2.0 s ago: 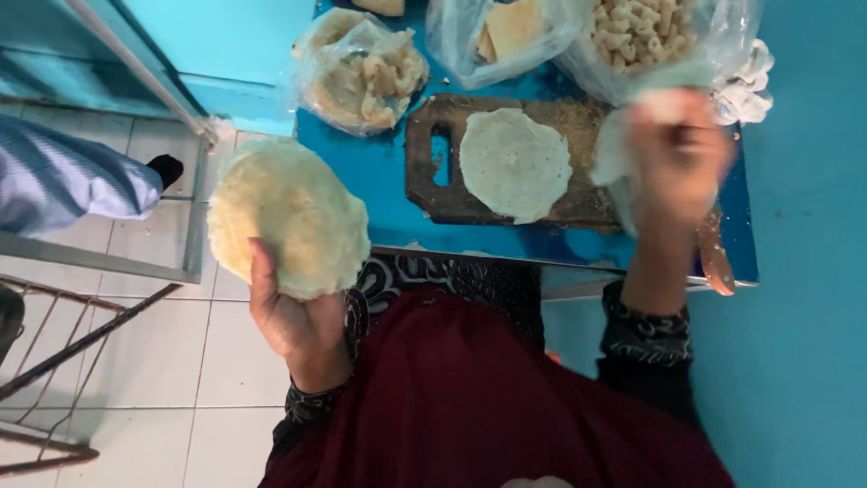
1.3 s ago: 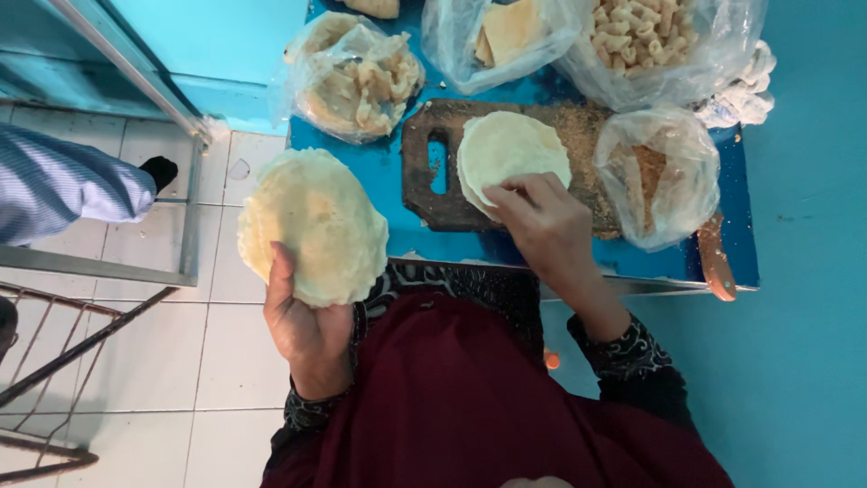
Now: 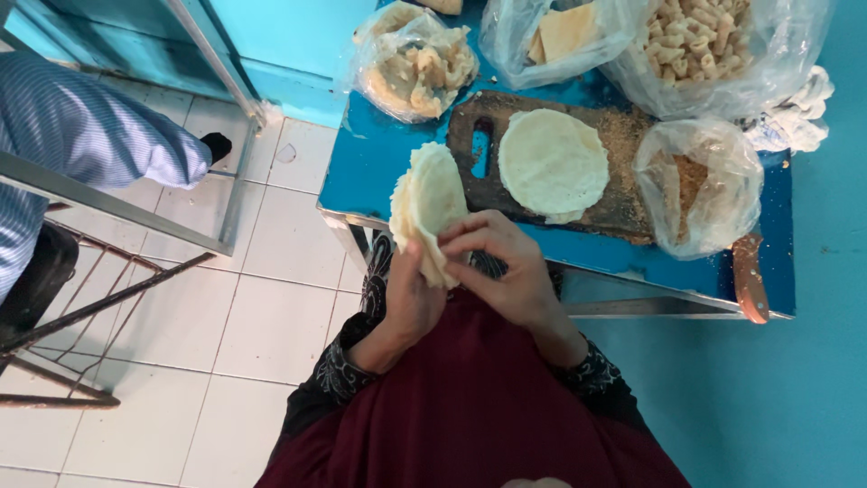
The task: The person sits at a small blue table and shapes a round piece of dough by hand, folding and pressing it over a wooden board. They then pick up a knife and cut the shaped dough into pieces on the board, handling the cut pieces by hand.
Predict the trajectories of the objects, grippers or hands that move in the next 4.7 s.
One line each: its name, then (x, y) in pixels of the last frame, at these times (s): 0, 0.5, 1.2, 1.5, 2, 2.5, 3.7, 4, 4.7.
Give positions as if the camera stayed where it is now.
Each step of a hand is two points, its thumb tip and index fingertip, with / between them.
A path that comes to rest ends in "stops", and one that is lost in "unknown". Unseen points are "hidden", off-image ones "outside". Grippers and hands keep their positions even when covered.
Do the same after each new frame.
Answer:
stack of round dough wrappers: (428, 210) (435, 201) (443, 223) (466, 230) (412, 199) (367, 215) (498, 249) (483, 240) (495, 273)
thin round dough wrapper: hidden hidden (503, 217) (507, 216) (530, 221) (650, 129) (642, 210) stops
left hand: (413, 244)/(439, 211) (412, 238)/(447, 209) (404, 225)/(446, 198) (490, 293)/(448, 204) (351, 211)/(381, 165) (314, 246)/(333, 194) (445, 289)/(491, 247) (488, 278)/(494, 241) (502, 285)/(496, 246)
right hand: (446, 270)/(449, 252) (446, 238)/(456, 222) (523, 204)/(516, 202) (497, 225)/(500, 198) (576, 208)/(539, 196) (636, 166)/(635, 155) (535, 289)/(530, 281) (562, 257)/(552, 252) (548, 272)/(535, 248)

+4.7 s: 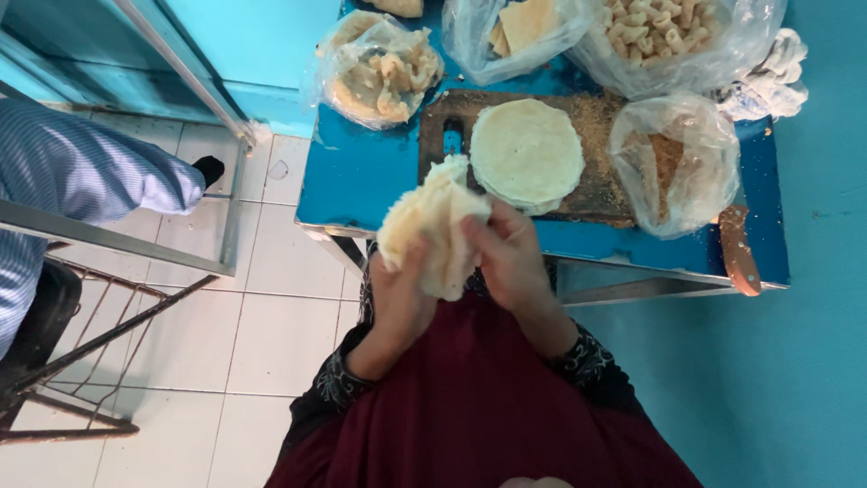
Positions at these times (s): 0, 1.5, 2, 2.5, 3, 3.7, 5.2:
stack of round dough wrappers: (417, 221) (351, 248) (416, 252) (433, 267) (415, 265) (352, 278) (436, 310)
thin round dough wrapper: (461, 237) (533, 173) (529, 182) (529, 182) (529, 182) (529, 182) hidden
thin round dough wrapper: hidden hidden hidden (461, 258) (471, 274) (574, 301) (532, 216)
left hand: (419, 228)/(421, 198) (290, 264)/(325, 218) (378, 288)/(412, 241) (401, 301)/(424, 227) (423, 296)/(413, 254) (292, 291)/(325, 245) (444, 337)/(426, 307)
right hand: (470, 217)/(460, 197) (522, 243)/(527, 208) (440, 282)/(436, 271) (473, 262)/(463, 253) (489, 278)/(479, 251) (630, 281)/(589, 260) (463, 342)/(477, 318)

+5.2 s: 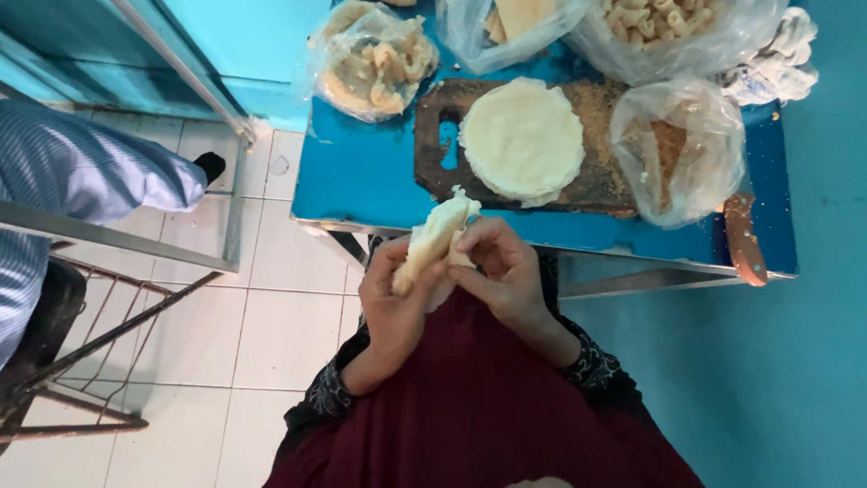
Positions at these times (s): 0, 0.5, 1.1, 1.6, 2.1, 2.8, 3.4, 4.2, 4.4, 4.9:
stack of round dough wrappers: (432, 240) (445, 253) (431, 253) (379, 244) (376, 243) (398, 252) (409, 250) stops
thin round dough wrapper: (459, 255) (473, 262) (494, 256) (491, 265) (625, 106) (533, 168) (537, 166) (527, 162) stops
left hand: (439, 264)/(422, 239) (434, 288)/(425, 275) (433, 270)/(431, 247) (331, 253)/(347, 225) (329, 253)/(345, 224) (345, 260)/(369, 231) (359, 255)/(388, 231) (361, 249)/(401, 220) (360, 252)/(398, 221) (356, 253)/(394, 222)
right hand: (459, 272)/(472, 247) (477, 273)/(468, 223) (474, 268)/(478, 234) (544, 258)/(514, 236) (602, 160)/(604, 146) (529, 199)/(523, 182) (515, 193)/(520, 189) (508, 185)/(513, 185) (510, 190)/(517, 186) (511, 197)/(514, 194)

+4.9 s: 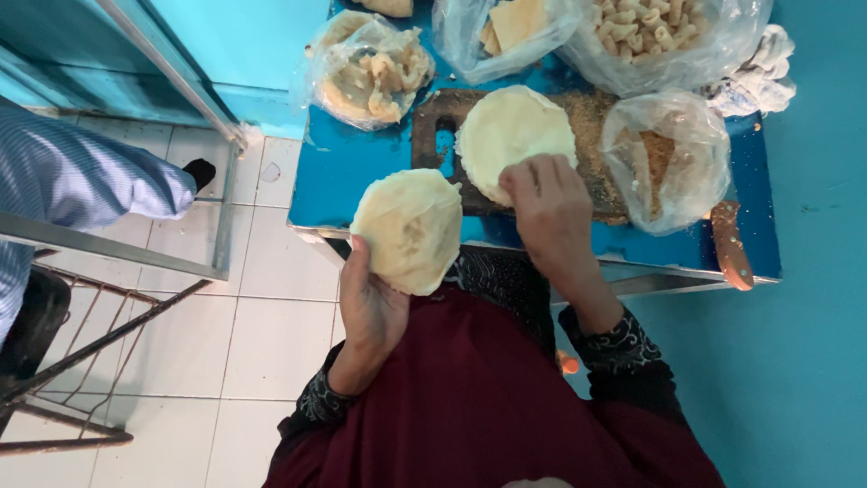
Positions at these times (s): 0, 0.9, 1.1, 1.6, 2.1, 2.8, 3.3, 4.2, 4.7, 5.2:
stack of round dough wrappers: (406, 230) (440, 216) (439, 234) (424, 242) (442, 275) (419, 275) (376, 233) (311, 222) (327, 221) (349, 230)
thin round dough wrapper: (515, 142) (497, 182) (497, 182) (497, 182) (497, 182) (497, 182) (497, 182) hidden hidden hidden
thin round dough wrapper: hidden hidden hidden (443, 270) (475, 275) (465, 292) (506, 255) (471, 184) (475, 189) (478, 160)
left hand: (351, 239)/(389, 210) (397, 277)/(426, 221) (406, 286)/(426, 226) (395, 269)/(425, 239) (433, 302)/(441, 264) (417, 292)/(408, 252) (343, 253)/(336, 213) (285, 233)/(278, 205) (299, 232)/(296, 202) (297, 242)/(329, 211)
right hand: (503, 185)/(507, 181) (444, 269)/(452, 254) (457, 261)/(449, 258) (468, 255)/(463, 255) (477, 261)/(477, 221) (462, 284)/(494, 231) (565, 246)/(532, 231) (503, 272)/(491, 246) (504, 184)/(510, 182) (519, 180)/(514, 151)

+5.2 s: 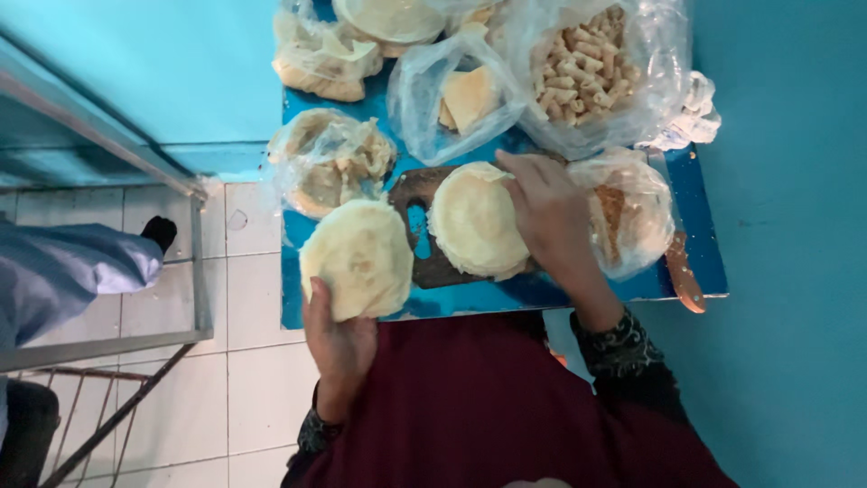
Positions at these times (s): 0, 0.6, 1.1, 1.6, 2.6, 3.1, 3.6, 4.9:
stack of round dough wrappers: (356, 259) (438, 222) (434, 226) (451, 233) (421, 253) (406, 265) (408, 261) (300, 268)
thin round dough wrapper: hidden hidden hidden hidden (466, 248) (452, 261) (465, 250) (636, 198)
left hand: (311, 281)/(333, 244) (431, 257)/(424, 211) (436, 252)/(426, 218) (446, 262)/(446, 258) (401, 263)/(394, 265) (416, 262)/(401, 250) (409, 268)/(393, 261) (253, 292)/(253, 257)
right hand: (507, 187)/(500, 162) (456, 246)/(451, 243) (459, 255)/(454, 250) (467, 254)/(464, 253) (491, 246)/(488, 249) (473, 263)/(481, 245) (487, 236)/(484, 227) (666, 197)/(672, 174)

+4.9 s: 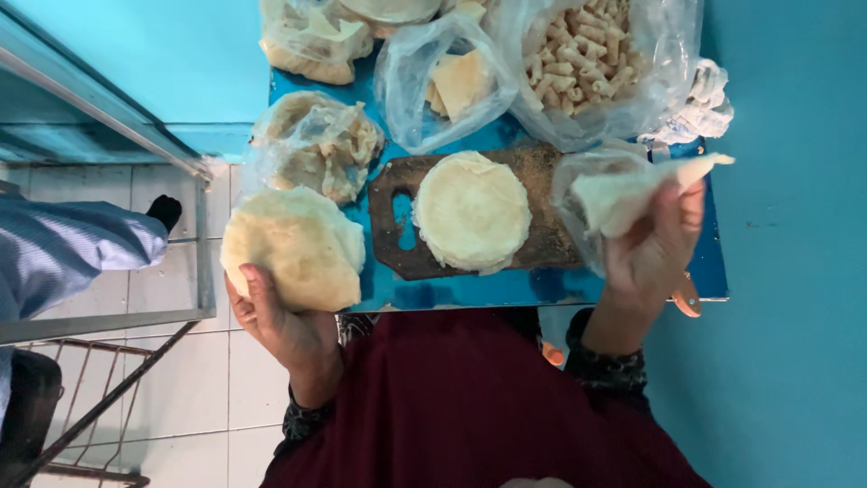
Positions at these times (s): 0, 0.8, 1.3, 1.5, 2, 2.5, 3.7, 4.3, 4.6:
stack of round dough wrappers: (293, 249) (329, 257) (334, 260) (337, 262) (348, 259) (363, 262) (421, 235) (426, 232) (418, 245)
thin round dough wrapper: (639, 190) (473, 211) (468, 216) (463, 217) (463, 218) (472, 218) stops
left hand: (245, 272)/(247, 236) (289, 262)/(296, 241) (294, 262)/(302, 239) (299, 264)/(307, 240) (303, 264)/(313, 236) (314, 262)/(332, 234) (388, 270)/(418, 233) (425, 280)/(421, 238) (422, 284)/(424, 252)
right hand: (669, 190)/(677, 165) (494, 263)/(478, 246) (494, 235)/(472, 210) (478, 211)/(452, 190) (478, 227)/(449, 190) (491, 271)/(485, 256) (434, 271)/(442, 250) (438, 266)/(437, 255) (443, 274)/(441, 268)

